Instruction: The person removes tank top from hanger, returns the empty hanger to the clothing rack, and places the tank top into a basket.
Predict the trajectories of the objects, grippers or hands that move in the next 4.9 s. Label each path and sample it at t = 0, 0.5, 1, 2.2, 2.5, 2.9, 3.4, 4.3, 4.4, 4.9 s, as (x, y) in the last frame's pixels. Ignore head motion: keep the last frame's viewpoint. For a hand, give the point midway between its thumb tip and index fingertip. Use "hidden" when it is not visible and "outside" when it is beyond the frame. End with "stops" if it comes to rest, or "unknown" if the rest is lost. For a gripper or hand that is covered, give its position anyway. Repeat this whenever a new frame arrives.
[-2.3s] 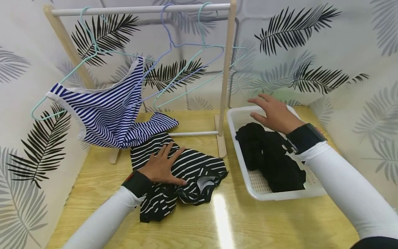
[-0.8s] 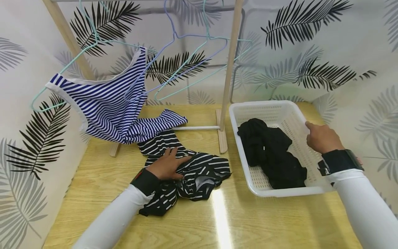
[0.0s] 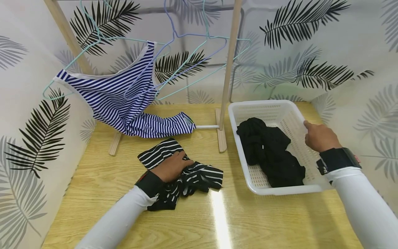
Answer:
black garment with white stripes: (183, 176) (184, 175) (185, 175) (194, 187) (193, 186) (199, 178) (225, 148) (297, 157) (301, 158) (280, 154)
left hand: (190, 163) (194, 166) (190, 171) (196, 179) (195, 177) (199, 160) (222, 133) (287, 140) (291, 139) (284, 134)

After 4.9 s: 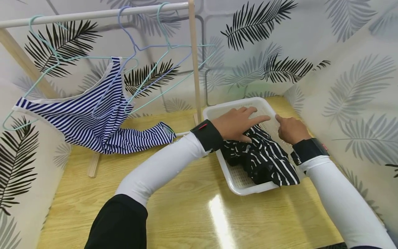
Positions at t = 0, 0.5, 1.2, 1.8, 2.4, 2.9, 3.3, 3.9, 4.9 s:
mint green hanger: (64, 81) (64, 81) (64, 81) (64, 81) (64, 81) (64, 81) (64, 81) (70, 77) (64, 70)
left hand: (256, 130) (250, 138) (221, 137) (196, 138) (156, 122) (101, 100) (44, 87) (43, 103) (45, 96)
right hand: (273, 123) (273, 123) (272, 123) (263, 115) (221, 106) (201, 100) (201, 95) (195, 83) (196, 86)

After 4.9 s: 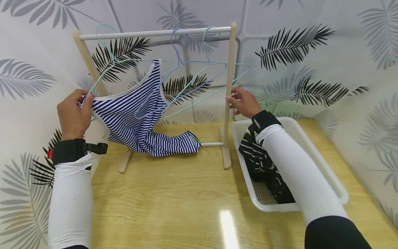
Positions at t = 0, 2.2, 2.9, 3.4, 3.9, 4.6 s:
blue and white striped tank top: (132, 119) hidden (159, 167) (168, 169) (171, 171) (177, 172)
mint green hanger: (119, 75) hidden (173, 134) (182, 137) (184, 140) (187, 142)
right hand: (226, 98) (226, 98) (226, 98) (227, 109) (232, 115) (236, 139)

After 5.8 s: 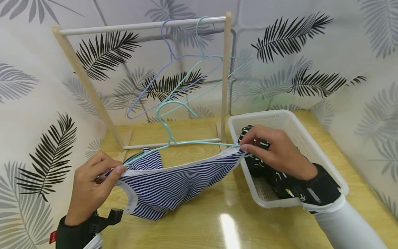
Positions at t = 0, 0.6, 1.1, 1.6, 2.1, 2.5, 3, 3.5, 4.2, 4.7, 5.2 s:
mint green hanger: (175, 153) (171, 153) (167, 150) (162, 145) (154, 135) (168, 139) (188, 145) (194, 149) (195, 154) (201, 157) (211, 154)
left hand: (131, 164) (125, 166) (119, 166) (116, 163) (113, 160) (127, 159) (144, 160) (149, 163) (150, 167) (153, 168) (154, 166)
right hand: (240, 146) (248, 144) (249, 142) (250, 144) (247, 148) (245, 152) (233, 159) (225, 167) (229, 145) (232, 147) (241, 144)

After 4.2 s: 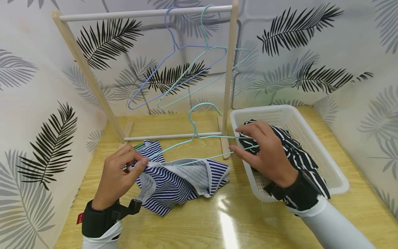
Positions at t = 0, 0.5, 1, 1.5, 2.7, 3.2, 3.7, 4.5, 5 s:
mint green hanger: (198, 148) (203, 151) (213, 148) (223, 147) (233, 143) (229, 145) (211, 152) (188, 141) (162, 121)
left hand: (151, 160) (155, 161) (155, 159) (156, 159) (150, 159) (151, 155) (160, 160) (137, 152) (104, 140)
right hand: (232, 139) (235, 142) (243, 139) (253, 139) (266, 137) (260, 139) (243, 144) (233, 127) (231, 98)

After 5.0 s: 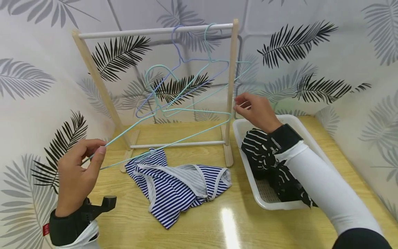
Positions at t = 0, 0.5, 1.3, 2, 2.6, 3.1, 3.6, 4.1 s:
mint green hanger: (168, 127) (117, 96) (97, 76) (125, 73) (144, 84) (149, 82) stops
left hand: (113, 144) (66, 121) (49, 100) (93, 90) (113, 97) (115, 100) (112, 107) (130, 127)
right hand: (233, 106) (230, 98) stops

